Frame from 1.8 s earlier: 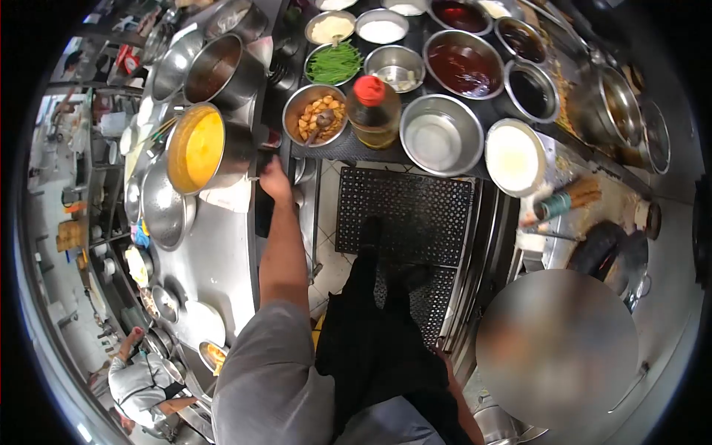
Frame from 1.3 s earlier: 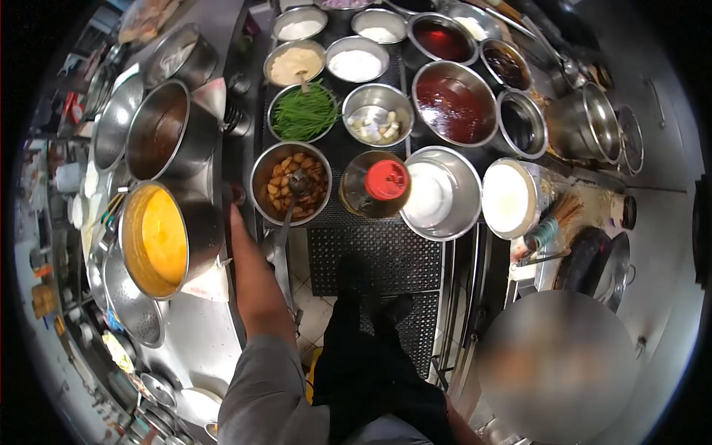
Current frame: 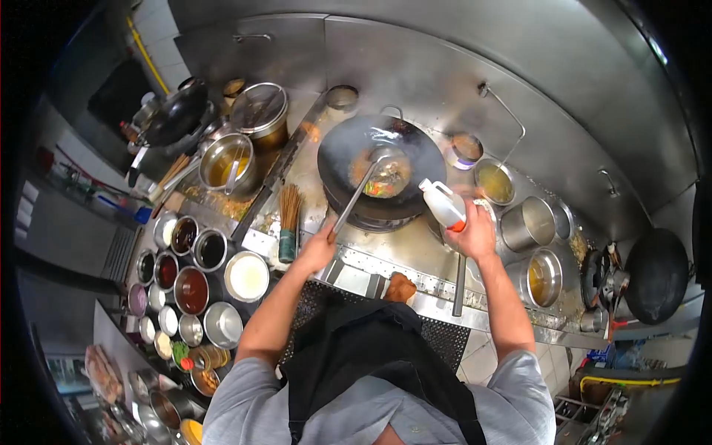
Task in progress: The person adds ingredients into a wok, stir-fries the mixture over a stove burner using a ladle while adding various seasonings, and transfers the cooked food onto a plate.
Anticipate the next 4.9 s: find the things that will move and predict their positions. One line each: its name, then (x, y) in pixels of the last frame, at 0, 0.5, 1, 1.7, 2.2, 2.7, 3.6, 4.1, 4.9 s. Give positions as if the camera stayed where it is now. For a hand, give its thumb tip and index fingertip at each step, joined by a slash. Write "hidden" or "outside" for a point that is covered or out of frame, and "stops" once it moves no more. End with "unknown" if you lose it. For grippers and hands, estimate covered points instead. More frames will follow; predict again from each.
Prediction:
white-capped seasoning bottle with red label: (444, 206) (424, 177) (447, 178) (289, 386) (234, 409) hidden hidden hidden hidden
long steel ladle with wooden handle: (363, 187) (349, 178) (349, 179) (351, 206) (351, 206) (351, 206) (362, 196) (353, 172) (503, 212)
left hand: (332, 241)/(329, 218) (311, 247)/(319, 229) (323, 231)/(324, 211) (309, 382)/(278, 382) (241, 401)/(241, 409) (248, 405)/(248, 404) (342, 264)/(339, 242) (334, 232)/(329, 207) (511, 228)/(509, 228)
right hand: (451, 232)/(466, 200) (444, 198)/(446, 170) (450, 204)/(470, 180) (318, 380)/(291, 359) (345, 371)/(337, 348) (357, 365)/(355, 343) (448, 373)/(455, 367) (414, 365)/(423, 360) (431, 416)/(438, 416)

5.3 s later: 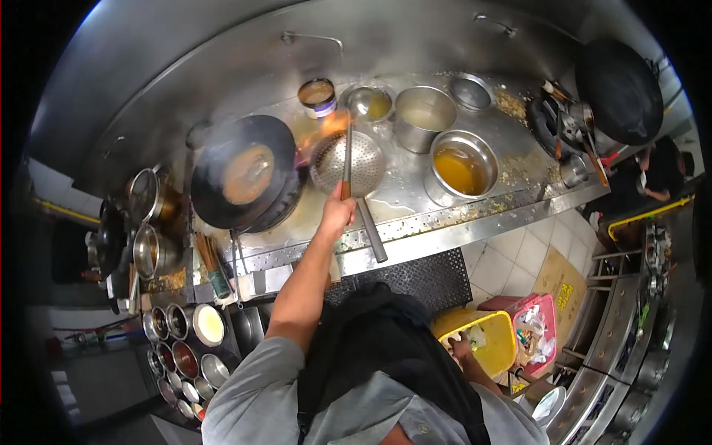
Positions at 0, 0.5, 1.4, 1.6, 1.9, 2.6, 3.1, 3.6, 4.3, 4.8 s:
long steel ladle with wooden handle: (348, 150) (244, 211) (207, 366) (208, 367) (195, 362) (205, 367) (198, 370) (195, 372) (195, 366) (181, 335)
left hand: (354, 203)/(345, 182) (263, 309)/(246, 289) (245, 416)/(223, 403) (246, 419)/(226, 405) (232, 409)/(212, 396) (241, 416)/(221, 402) (222, 414)/(214, 399) (219, 414)/(212, 399) (222, 408)/(214, 395) (201, 394)/(196, 378)
right hand: (448, 338)/(458, 332) (329, 310)/(331, 300) (222, 325)/(222, 324) (222, 326)/(222, 326) (222, 327)/(222, 328) (221, 327)/(221, 326) (221, 326)/(222, 326) (221, 327)/(222, 327) (331, 318)/(334, 313) (357, 308)/(362, 305)

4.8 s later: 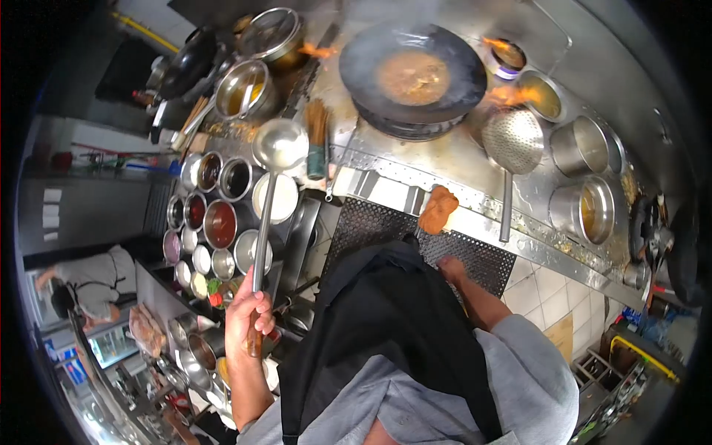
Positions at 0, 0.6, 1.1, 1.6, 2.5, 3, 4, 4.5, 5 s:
long steel ladle with wooden handle: (268, 206) (360, 104) (395, 93) (365, 121) (344, 82) (382, 80) (338, 126) (365, 91) (353, 84)
small steel ingredient bowl: hidden (392, 439) (392, 439) (437, 431) (453, 33) (553, 203) hidden hidden hidden
orange cloth: (437, 209) (437, 209) (437, 209) (437, 209) (437, 209) (437, 209) (437, 209) (432, 207) (440, 164)
left hand: (258, 295)/(254, 266) (336, 140)/(345, 117) (358, 123)/(367, 100) (343, 153)/(349, 129) (311, 147)/(314, 117) (334, 107)/(351, 89) (295, 163)/(306, 136) (317, 128)/(328, 106) (301, 125)/(314, 100)
right hand: (436, 264)/(442, 264) (433, 333)/(428, 333) (372, 416)/(373, 412) (424, 426)/(424, 422) (460, 55)/(460, 54) (552, 237)/(549, 237) (476, 338)/(480, 335) (428, 204)/(443, 198) (459, 156)/(433, 149)

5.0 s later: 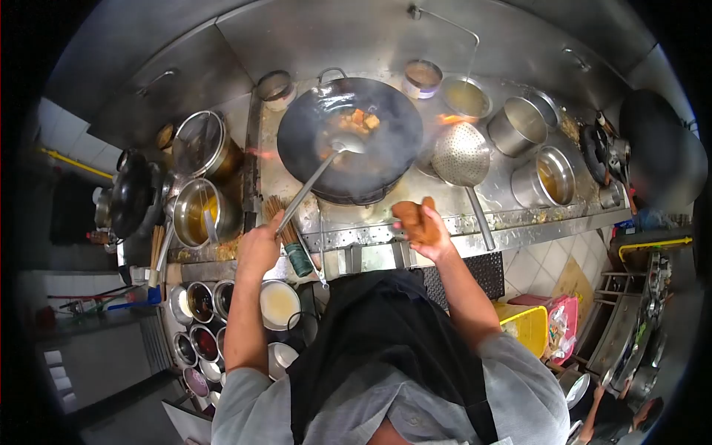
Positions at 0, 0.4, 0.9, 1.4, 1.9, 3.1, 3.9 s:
long steel ladle with wooden handle: (311, 181) (319, 193) (329, 196) (336, 204) (337, 201) (335, 194) (325, 212)
large black wok: (349, 138) (353, 146) (365, 176) (367, 171) (366, 170) (363, 160) (358, 149)
orange cloth: (416, 220) (375, 208) (400, 260) (399, 258) (401, 254) (394, 245) (389, 212)
left hand: (281, 241)/(282, 211) (289, 277)/(281, 245) (308, 287)/(301, 253) (319, 290)/(311, 257) (321, 285)/(314, 253) (317, 269)/(312, 241) (299, 298)/(291, 266)
right hand: (430, 206)/(404, 208) (373, 196)/(366, 198) (398, 247)/(389, 246) (396, 247)/(385, 244) (400, 242)/(387, 240) (393, 232)/(383, 233) (388, 201)/(379, 205)

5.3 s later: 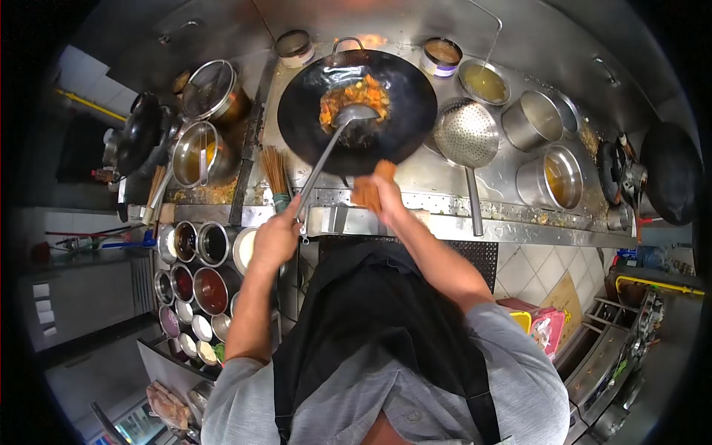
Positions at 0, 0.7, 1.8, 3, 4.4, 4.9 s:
long steel ladle with wooden handle: (324, 158) (315, 158) (357, 180) outside outside outside
large black wok: (357, 112) (360, 130) (363, 134) (382, 413) (415, 387) (413, 388)
orange cloth: (372, 187) (383, 217) (393, 218) (447, 357) (477, 337) (477, 338)
left hand: (296, 230)/(295, 199) (283, 244)/(280, 210) (338, 220)/(340, 212) (501, 429)/(476, 432) (490, 431)/(476, 442) (496, 429)/(482, 441)
right hand: (371, 180)/(361, 181) (383, 207)/(371, 206) (392, 211)/(384, 211) (441, 364)/(432, 363) (471, 345)/(463, 343) (470, 346)/(463, 343)

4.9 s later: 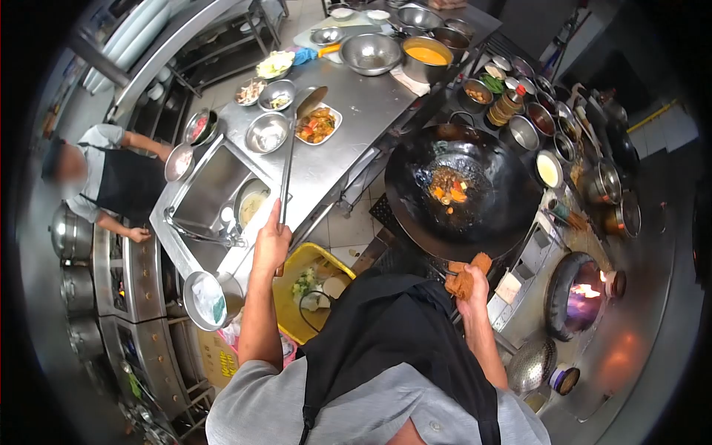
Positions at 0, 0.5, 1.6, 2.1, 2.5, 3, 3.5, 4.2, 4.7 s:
long steel ladle with wooden handle: (288, 165) (403, 180) (446, 206) (457, 240) (447, 212) (452, 247) (314, 167) (286, 154) (298, 155)
large black wok: (463, 191) (467, 200) (481, 207) (466, 212) (469, 210) (458, 211) (463, 208) (506, 207) (518, 223)
orange cloth: (465, 277) (466, 272) (474, 275) (456, 265) (467, 272) (465, 268) (469, 277) (503, 280) (506, 292)
left hand: (285, 230)/(277, 203) (363, 233)/(369, 205) (414, 245)/(419, 224) (420, 264)/(426, 258) (413, 250)/(419, 232) (413, 270)/(421, 258) (304, 243)/(297, 211) (282, 219)/(273, 193) (289, 224)/(281, 194)
right hand: (470, 266)/(464, 263) (470, 263)/(465, 259) (479, 267)/(473, 265) (461, 257)/(460, 256) (472, 263)/(465, 263) (469, 258)/(462, 258) (472, 267)/(466, 265) (508, 271)/(505, 266) (513, 283)/(510, 279)

